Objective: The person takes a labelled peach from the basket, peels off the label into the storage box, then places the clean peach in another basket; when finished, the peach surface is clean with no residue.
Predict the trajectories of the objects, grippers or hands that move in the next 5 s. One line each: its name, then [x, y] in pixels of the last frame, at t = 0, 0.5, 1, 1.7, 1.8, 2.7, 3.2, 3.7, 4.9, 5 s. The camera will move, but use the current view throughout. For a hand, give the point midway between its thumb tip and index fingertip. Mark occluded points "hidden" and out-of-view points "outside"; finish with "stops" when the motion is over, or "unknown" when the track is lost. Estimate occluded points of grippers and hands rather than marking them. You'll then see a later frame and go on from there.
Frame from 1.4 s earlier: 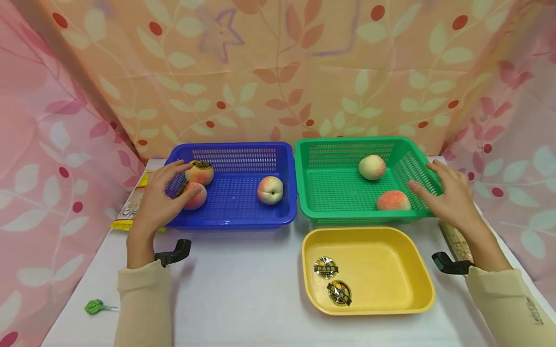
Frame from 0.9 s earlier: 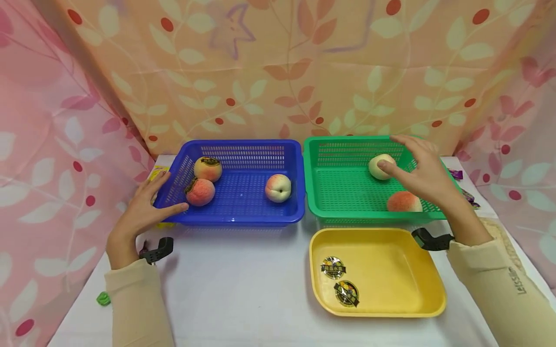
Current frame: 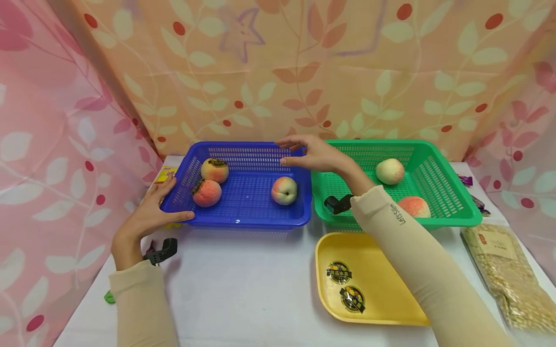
pink-red peach: [207, 194] [207, 194] [207, 194] [207, 194] [207, 194] [207, 198] [207, 200] [210, 202] [262, 204] [270, 210]
round black-and-gold label: [198, 186] [198, 186] [198, 186] [198, 186] [199, 187] [202, 191] [202, 194] [206, 196] [265, 199] [272, 205]
right hand: [277, 153] [252, 162] [222, 176] [210, 185] [209, 186] [209, 193] [205, 197] [206, 200] [261, 204] [269, 210]

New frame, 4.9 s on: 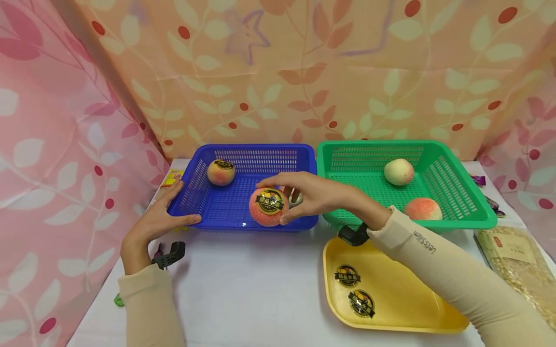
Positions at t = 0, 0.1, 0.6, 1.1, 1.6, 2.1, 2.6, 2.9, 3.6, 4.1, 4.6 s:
pink-red peach: [268, 206] [275, 212] [280, 249] [285, 264] [288, 264] [287, 262] [290, 261] stops
round black-and-gold label: [270, 201] [277, 207] [283, 247] [285, 262] [289, 261] [287, 258] [293, 259] [297, 264] [301, 268] [323, 247] [373, 271]
left hand: [187, 198] [188, 198] [210, 191] [267, 230] [276, 253] [280, 258] [289, 262] [293, 265] stops
right hand: [267, 206] [275, 212] [279, 251] [284, 264] [286, 264] [288, 261] [289, 256] [288, 258] [290, 262] [320, 242] [365, 264]

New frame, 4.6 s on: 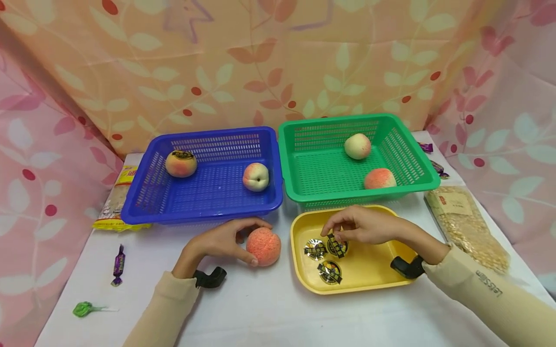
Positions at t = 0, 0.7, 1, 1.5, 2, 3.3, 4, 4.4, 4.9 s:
pink-red peach: [263, 247] [263, 247] [263, 247] [263, 254] [282, 229] [351, 145] [350, 169] [352, 171] [341, 164]
left hand: [263, 248] [262, 247] [263, 247] [262, 256] [279, 228] [352, 143] [352, 167] [353, 167] [343, 149]
right hand: [329, 239] [337, 242] [340, 242] [356, 231] [409, 166] stops

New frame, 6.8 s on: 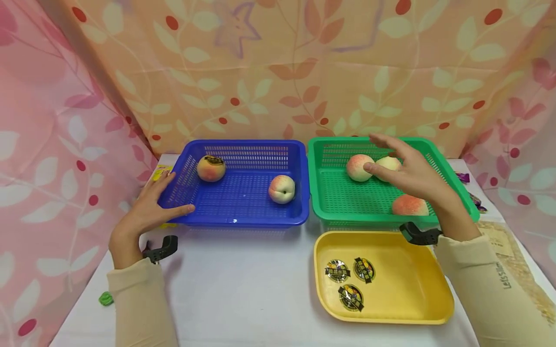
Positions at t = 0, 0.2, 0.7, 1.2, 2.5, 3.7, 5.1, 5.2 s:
yellow peach: [211, 169] [211, 169] [211, 169] [211, 169] [211, 169] [209, 173] [290, 188] [294, 195]
round black-and-gold label: [214, 160] [214, 160] [214, 160] [214, 160] [214, 160] [212, 168] [296, 182] [301, 189]
right hand: [368, 150] [333, 148] [278, 149] [243, 152] [216, 160] [208, 172] [291, 186] [295, 194]

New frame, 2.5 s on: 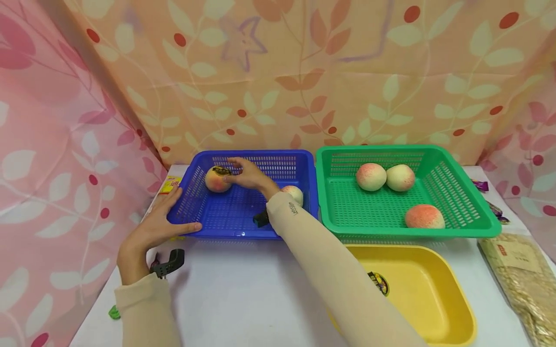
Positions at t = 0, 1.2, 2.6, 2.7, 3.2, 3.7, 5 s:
yellow peach: [218, 179] [216, 183] [297, 201] [300, 208] [299, 249] [297, 272] [297, 278]
round black-and-gold label: [222, 171] [219, 178] [302, 194] [307, 201] [306, 245] [302, 268] [303, 274]
left hand: [187, 206] [187, 206] [188, 204] [188, 204] [211, 195] [271, 235] [295, 279]
right hand: [223, 170] [216, 182] [297, 198] [302, 206] [301, 249] [297, 271] [299, 279]

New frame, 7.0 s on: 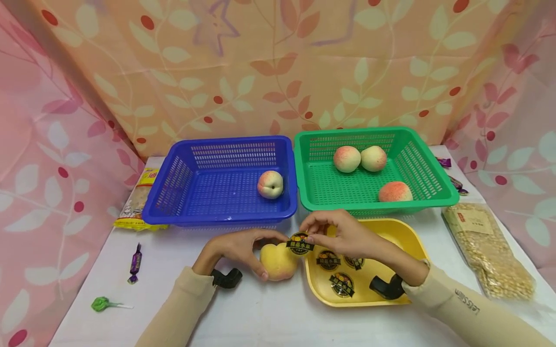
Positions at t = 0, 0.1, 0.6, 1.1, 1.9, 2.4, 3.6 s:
yellow peach: [279, 261] [278, 261] [278, 261] [278, 261] [278, 260] [277, 259] [318, 211]
round black-and-gold label: [300, 245] [309, 241] [357, 252] [369, 277] [374, 285] stops
left hand: [279, 262] [279, 262] [279, 261] [279, 261] [279, 260] [279, 260] [319, 209]
right hand: [303, 240] [311, 236] [354, 244] [362, 271] [376, 286] [376, 281] [431, 173]

